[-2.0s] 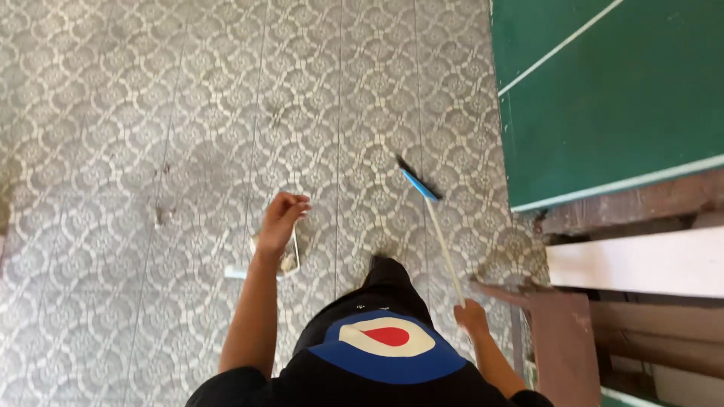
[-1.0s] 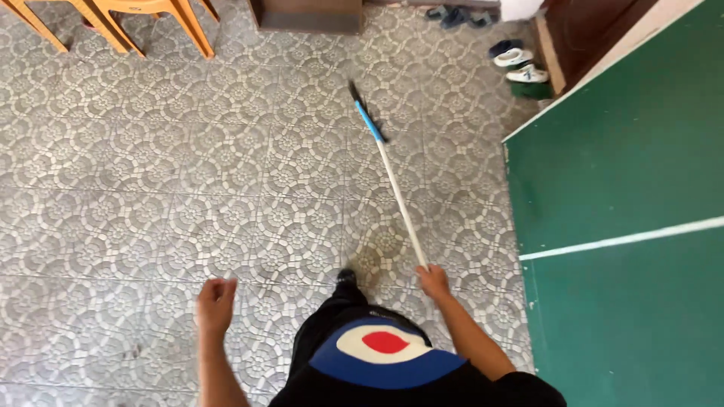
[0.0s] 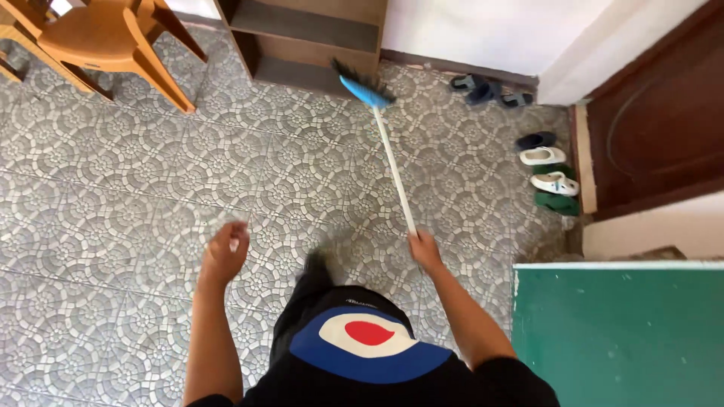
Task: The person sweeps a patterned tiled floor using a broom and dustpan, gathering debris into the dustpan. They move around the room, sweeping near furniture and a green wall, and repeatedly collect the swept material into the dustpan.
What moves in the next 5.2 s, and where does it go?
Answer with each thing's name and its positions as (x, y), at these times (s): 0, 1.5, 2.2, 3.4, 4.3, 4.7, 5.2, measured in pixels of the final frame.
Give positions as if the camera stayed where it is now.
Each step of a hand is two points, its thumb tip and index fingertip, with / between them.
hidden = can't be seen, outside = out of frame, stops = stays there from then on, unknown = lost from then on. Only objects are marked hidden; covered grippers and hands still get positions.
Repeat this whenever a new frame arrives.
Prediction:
blue broom with white handle: (388, 147) outside outside outside outside (382, 10) (382, 70)
left hand: (247, 236)/(246, 228) (295, 32)/(293, 25) (319, 16)/(319, 8) (241, 23)/(244, 13) (286, 7)/outside (379, 25)/(383, 17) (375, 87)/(380, 88)
right hand: (409, 236)/(409, 245) (366, 16)/(359, 20) (393, 16)/(387, 18) (341, 35)/(338, 35) (353, 27)/(347, 33) (417, 70)/(403, 61) (446, 121)/(431, 125)

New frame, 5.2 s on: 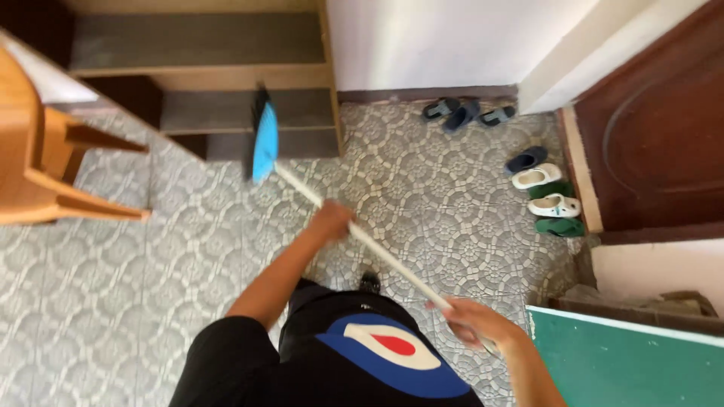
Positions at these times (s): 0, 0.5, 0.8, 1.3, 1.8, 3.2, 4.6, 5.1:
blue broom with white handle: (351, 226) (316, 160) (180, 179) (300, 163) (263, 167) (392, 61) (391, 272) (411, 204)
left hand: (345, 230)/(352, 228) (284, 238)/(280, 219) (199, 249)/(191, 235) (143, 291)/(133, 280) (120, 339)/(110, 329) (305, 130)/(300, 120) (515, 369)/(502, 375) (556, 363)/(542, 365)
right hand: (443, 317)/(425, 311) (336, 234)/(343, 215) (245, 225)/(253, 212) (327, 226)/(337, 219) (239, 212)/(243, 209) (427, 89)/(436, 86) (416, 277)/(416, 273) (485, 158)/(474, 152)

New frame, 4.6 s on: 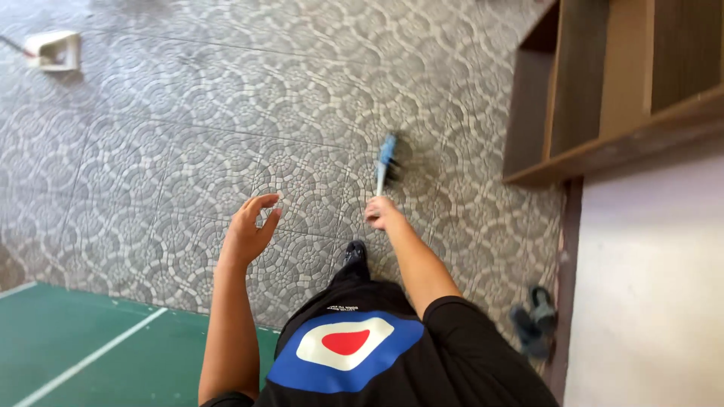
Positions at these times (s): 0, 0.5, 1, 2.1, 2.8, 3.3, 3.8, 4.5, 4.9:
blue broom with white handle: (381, 175) (445, 217) (451, 308) (406, 256) (258, 183) (551, 280) (455, 245) (412, 224) (345, 242)
left hand: (279, 212)/(277, 198) (270, 267)/(271, 257) (214, 294)/(214, 282) (151, 301)/(149, 291) (190, 291)/(188, 280) (329, 251)/(328, 249) (308, 278)/(305, 282) (204, 338)/(197, 316) (131, 399)/(116, 381)
right hand: (370, 200)/(374, 201) (485, 312)/(493, 305) (425, 325)/(426, 328) (382, 301)/(379, 305) (341, 242)/(342, 240) (547, 377)/(552, 372) (413, 273)/(413, 271) (477, 291)/(478, 281) (321, 266)/(326, 260)

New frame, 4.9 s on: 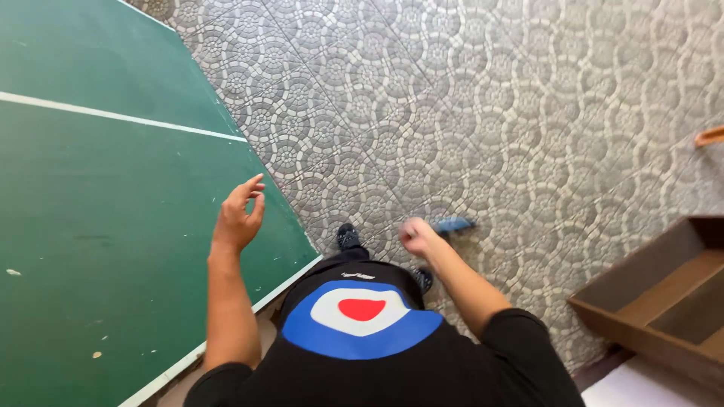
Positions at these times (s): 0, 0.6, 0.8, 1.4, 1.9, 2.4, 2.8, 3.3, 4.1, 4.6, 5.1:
blue broom with white handle: (443, 227) (310, 177) (313, 191) (413, 19) (309, 128) outside outside outside outside outside outside
left hand: (260, 197)/(264, 175) (194, 218)/(199, 206) (190, 205)/(195, 192) (238, 65)/(244, 53) outside outside outside outside outside outside outside
right hand: (407, 225)/(416, 225) (382, 201)/(378, 194) (370, 201)/(367, 193) (400, 100)/(407, 93) (369, 117)/(360, 113) (430, 0)/(435, 6) (357, 2)/(360, 5) outside outside outside outside

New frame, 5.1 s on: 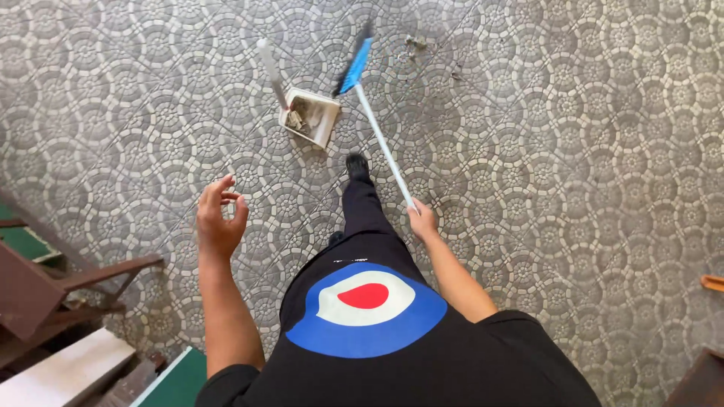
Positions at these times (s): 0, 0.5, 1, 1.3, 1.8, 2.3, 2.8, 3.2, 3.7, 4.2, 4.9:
blue broom with white handle: (372, 120) (406, 60) (348, 58) (405, 87) (389, 89) (393, 187) (434, 293) outside (356, 390) (382, 200) (375, 356)
white long-handled dustpan: (308, 116) (308, 116) (305, 122) (308, 122) (311, 133) (295, 178) (317, 216) (346, 232) (329, 245) (292, 171) (314, 164)
left hand: (239, 199)/(231, 178) (251, 71)/(247, 51) (281, 79)/(270, 65) (281, 89)/(281, 89) (251, 99)/(245, 93) (200, 164)/(196, 158) (230, 221)/(228, 214) (268, 254)/(265, 246) (245, 217)/(246, 211) (179, 135)/(171, 126) (163, 88)/(162, 89)
right hand: (408, 205)/(411, 198) (415, 137)/(419, 134) (400, 108)/(400, 109) (432, 149)/(435, 154) (404, 151)/(400, 155) (381, 261)/(378, 265) (381, 358)/(377, 360) outside (330, 377)/(336, 378) (352, 259)/(357, 260) (342, 330)/(341, 326)

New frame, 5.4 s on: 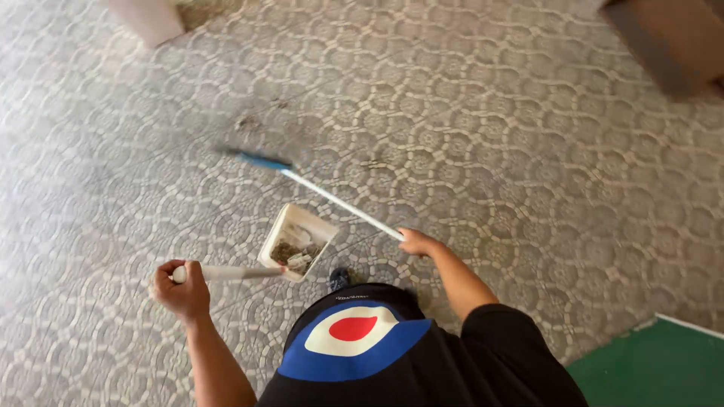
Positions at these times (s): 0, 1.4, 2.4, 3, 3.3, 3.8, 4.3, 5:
blue broom with white handle: (317, 189) (635, 234) outside outside outside outside outside (670, 46)
white long-handled dustpan: (296, 244) (537, 155) outside outside outside outside outside (689, 101)
left hand: (187, 262)/(183, 263) (504, 96)/(494, 97) outside outside outside outside outside outside
right hand: (397, 249)/(396, 239) (584, 307)/(571, 321) outside outside outside outside outside outside

